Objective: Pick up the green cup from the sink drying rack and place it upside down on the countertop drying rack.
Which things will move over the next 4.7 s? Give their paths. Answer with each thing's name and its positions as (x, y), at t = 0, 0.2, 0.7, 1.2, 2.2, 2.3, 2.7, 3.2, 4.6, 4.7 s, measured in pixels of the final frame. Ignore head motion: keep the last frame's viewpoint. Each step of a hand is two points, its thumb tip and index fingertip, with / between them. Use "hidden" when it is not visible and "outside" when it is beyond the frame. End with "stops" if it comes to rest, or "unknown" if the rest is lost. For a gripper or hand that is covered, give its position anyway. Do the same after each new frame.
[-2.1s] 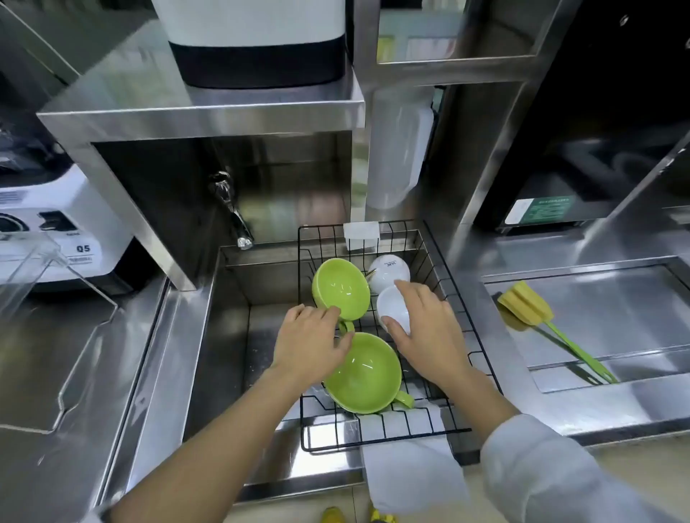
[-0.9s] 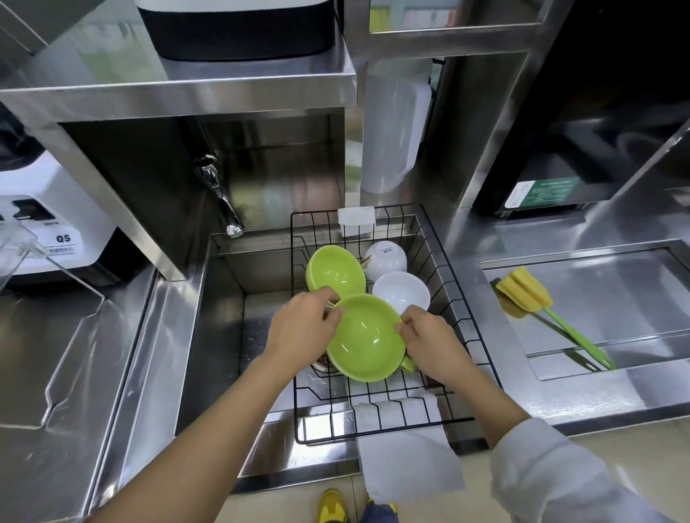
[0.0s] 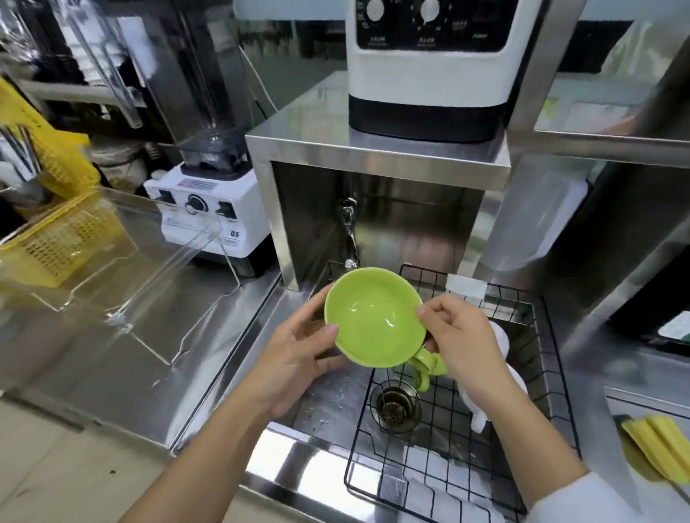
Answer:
green cup: (374, 317) (325, 297) (163, 249) (85, 255) (57, 233) (51, 239) (101, 261) (121, 273) (170, 246) (167, 246)
left hand: (347, 332)/(343, 286) (283, 303)/(290, 274) (103, 252)/(123, 238) (9, 254)/(52, 250) (1, 226)/(54, 227) outside/(68, 232) (93, 290)/(85, 225) (106, 297)/(99, 245) (150, 267)/(151, 216) (145, 251)/(149, 211)
right hand: (414, 306)/(414, 322) (368, 281)/(373, 304) (213, 232)/(225, 256) (125, 228)/(138, 253) (23, 223)/(92, 210) outside/(74, 199) (66, 296)/(90, 217) (99, 306)/(98, 239) (149, 264)/(160, 205) (144, 263)/(161, 201)

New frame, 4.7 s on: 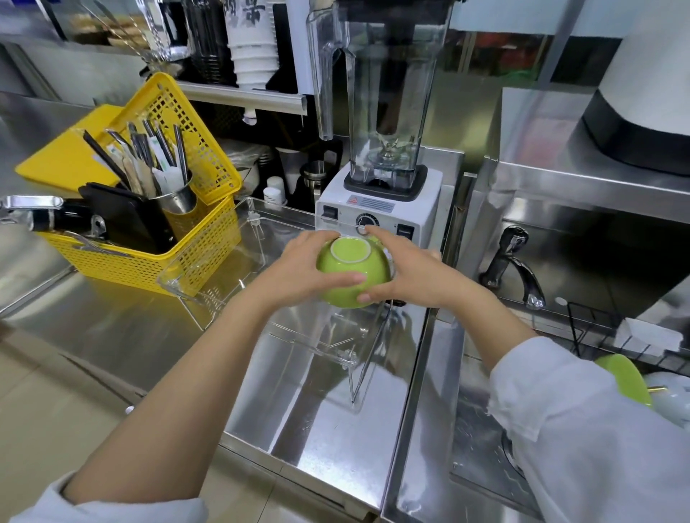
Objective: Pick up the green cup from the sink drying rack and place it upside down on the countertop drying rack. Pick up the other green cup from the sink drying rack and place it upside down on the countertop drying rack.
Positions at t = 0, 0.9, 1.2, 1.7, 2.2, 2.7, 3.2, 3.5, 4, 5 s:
green cup: (624, 377) (624, 377) (628, 391) (618, 396) (618, 356) (545, 320) (419, 251) (331, 229) (284, 203) (280, 243)
left hand: (366, 281)/(346, 232) (658, 377)/(626, 336) (645, 389)/(611, 364) (600, 369)/(591, 365) (586, 340)/(580, 334) (523, 312)/(524, 321) (386, 196)/(419, 244) (305, 197)/(330, 225) (262, 205)/(270, 191) (271, 263)/(258, 221)
right hand: (355, 293)/(363, 223) (639, 391)/(660, 347) (644, 429)/(649, 421) (620, 447)/(625, 459) (655, 404)/(641, 396) (606, 341)/(597, 310) (470, 266)/(483, 219) (363, 239)/(369, 193) (273, 226)/(279, 181) (282, 270)/(270, 203)

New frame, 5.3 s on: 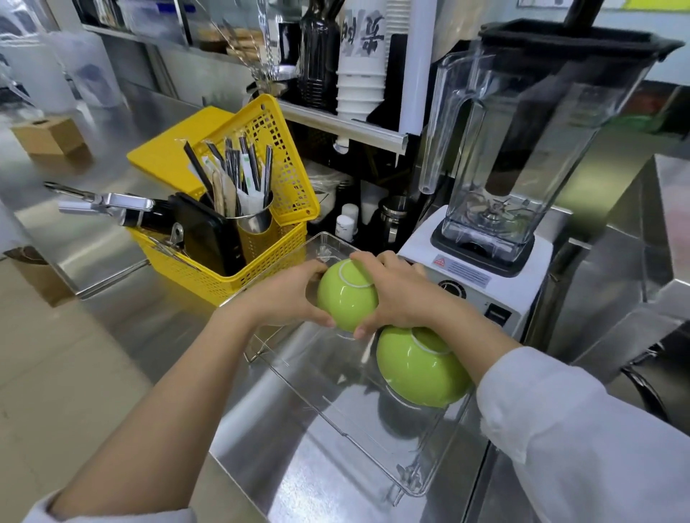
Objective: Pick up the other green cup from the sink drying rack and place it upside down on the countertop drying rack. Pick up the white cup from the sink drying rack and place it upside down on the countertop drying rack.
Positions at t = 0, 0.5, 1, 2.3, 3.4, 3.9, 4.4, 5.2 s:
plain white cup: outside outside outside outside (543, 417) (332, 285) (271, 306) (281, 315)
left hand: (337, 323)/(334, 273) (474, 318)/(461, 249) outside outside (503, 311)/(476, 322) (310, 244)/(316, 253) (280, 280)/(256, 286) (283, 286)/(267, 285)
right hand: (351, 336)/(348, 253) (434, 330)/(453, 245) outside outside (570, 361)/(551, 366) (325, 311)/(362, 239) (268, 334)/(288, 273) (279, 336)/(291, 281)

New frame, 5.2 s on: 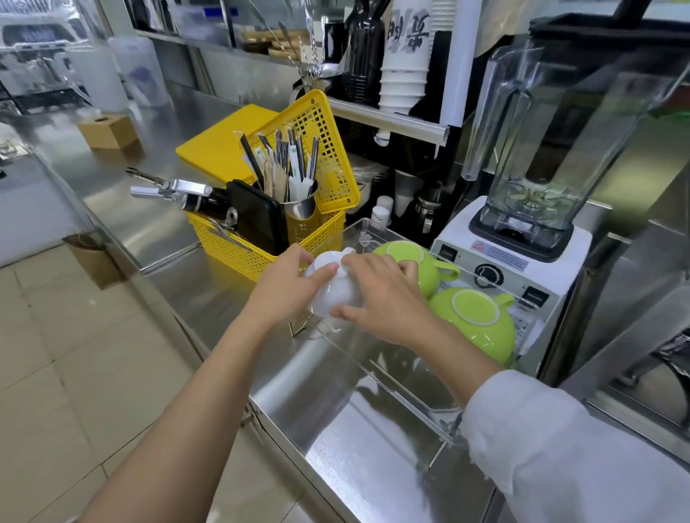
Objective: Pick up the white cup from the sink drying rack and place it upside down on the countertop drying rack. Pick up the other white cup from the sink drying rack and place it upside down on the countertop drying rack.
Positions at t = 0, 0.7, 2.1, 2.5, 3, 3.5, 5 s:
white cup with gold handle: outside outside outside outside outside outside (380, 323)
left hand: (335, 261)/(317, 262) outside/(684, 333) outside outside outside outside (374, 369)/(372, 295)
right hand: (330, 305)/(341, 258) (659, 402)/outside outside outside outside outside (360, 350)/(388, 293)

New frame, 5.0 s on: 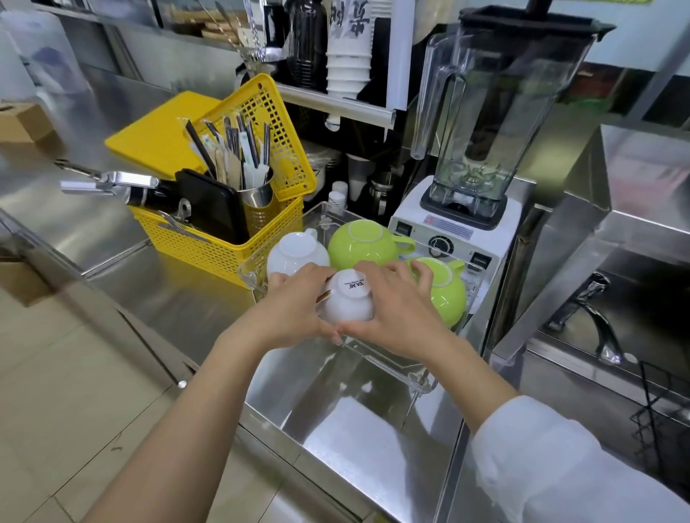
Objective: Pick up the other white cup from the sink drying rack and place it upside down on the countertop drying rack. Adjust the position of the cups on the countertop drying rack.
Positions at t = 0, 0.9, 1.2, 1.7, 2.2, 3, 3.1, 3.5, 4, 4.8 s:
green cup: (442, 291) (442, 291) (442, 291) (442, 291) (442, 291) (442, 291) (442, 291) (442, 291) (442, 291) (419, 291)
green cup: (362, 245) (362, 245) (362, 245) (362, 245) (368, 256) (349, 245) (347, 244) (336, 236) (340, 238) (330, 230)
left hand: (347, 339)/(339, 272) (353, 338)/(346, 259) (371, 268)/(359, 224) (373, 234)/(355, 204) (364, 263)/(358, 225) (333, 251)/(355, 212) (327, 246)/(345, 211) (335, 202)/(336, 221) (342, 242)/(356, 216) (404, 262)/(412, 236)
right hand: (333, 322)/(354, 268) (334, 323)/(351, 260) (364, 300)/(378, 238) (387, 249)/(398, 217) (363, 261)/(367, 217) (333, 249)/(352, 219) (331, 245)/(353, 218) (326, 236)/(351, 227) (347, 240)/(360, 218) (429, 309)/(416, 250)

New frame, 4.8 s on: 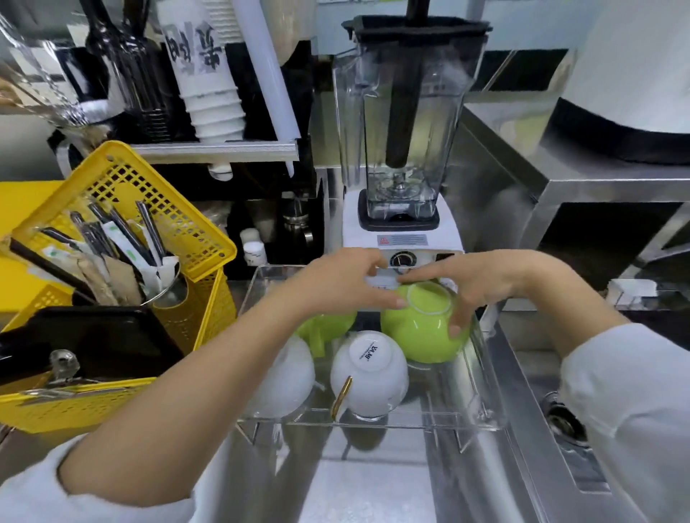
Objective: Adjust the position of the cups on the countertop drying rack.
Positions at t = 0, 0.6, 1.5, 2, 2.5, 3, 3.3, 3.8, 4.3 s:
green cup: (426, 321) (421, 308) (417, 306) (423, 310) (416, 306) stops
plain white cup: (282, 380) (282, 380) (282, 380) (282, 380) (282, 380) (282, 380) (282, 380) (282, 366) (286, 368)
white cup with gold handle: (369, 373) (369, 373) (369, 373) (369, 373) (373, 369) (381, 367) (389, 349) stops
left hand: (408, 302)/(389, 268) (419, 340)/(395, 278) (418, 324)/(405, 293) (400, 301)/(400, 268) (358, 391)/(376, 328) (376, 375)/(373, 318) (281, 347)/(297, 295) (283, 398)/(281, 325) (273, 397)/(270, 335)
right hand: (448, 337)/(394, 279) (408, 304)/(426, 290) (422, 316)/(419, 258) (411, 308)/(416, 257) (371, 392)/(361, 329) (389, 380)/(361, 313) (337, 354)/(333, 300) (260, 409)/(296, 350) (292, 383)/(289, 332)

